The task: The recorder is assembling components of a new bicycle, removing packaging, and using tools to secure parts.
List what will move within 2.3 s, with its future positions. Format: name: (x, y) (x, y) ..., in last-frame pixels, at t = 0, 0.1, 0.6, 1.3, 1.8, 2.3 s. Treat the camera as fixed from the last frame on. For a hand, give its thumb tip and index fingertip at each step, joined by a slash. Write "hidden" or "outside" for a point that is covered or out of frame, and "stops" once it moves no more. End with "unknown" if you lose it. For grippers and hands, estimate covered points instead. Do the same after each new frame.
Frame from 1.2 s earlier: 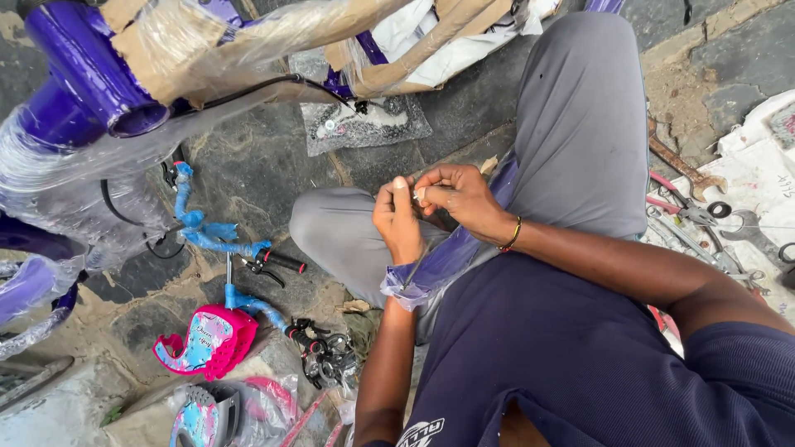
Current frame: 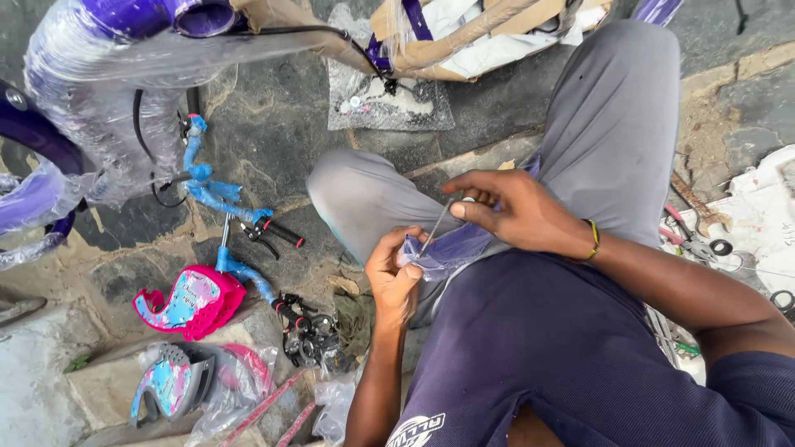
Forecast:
purple plastic-wrapped mudguard: (462, 245) (462, 245) (462, 252) (477, 238) (481, 235) (481, 229)
left hand: (415, 268)/(414, 228) (418, 267)/(415, 230) (409, 259)/(407, 227) (393, 251)/(393, 223) (410, 250)/(408, 220) (416, 260)/(418, 225)
right hand: (454, 215)/(443, 194) (450, 216)/(438, 206) (450, 217)/(440, 216) (427, 246)/(425, 225) (702, 137)/(717, 142) (598, 169)/(581, 158)

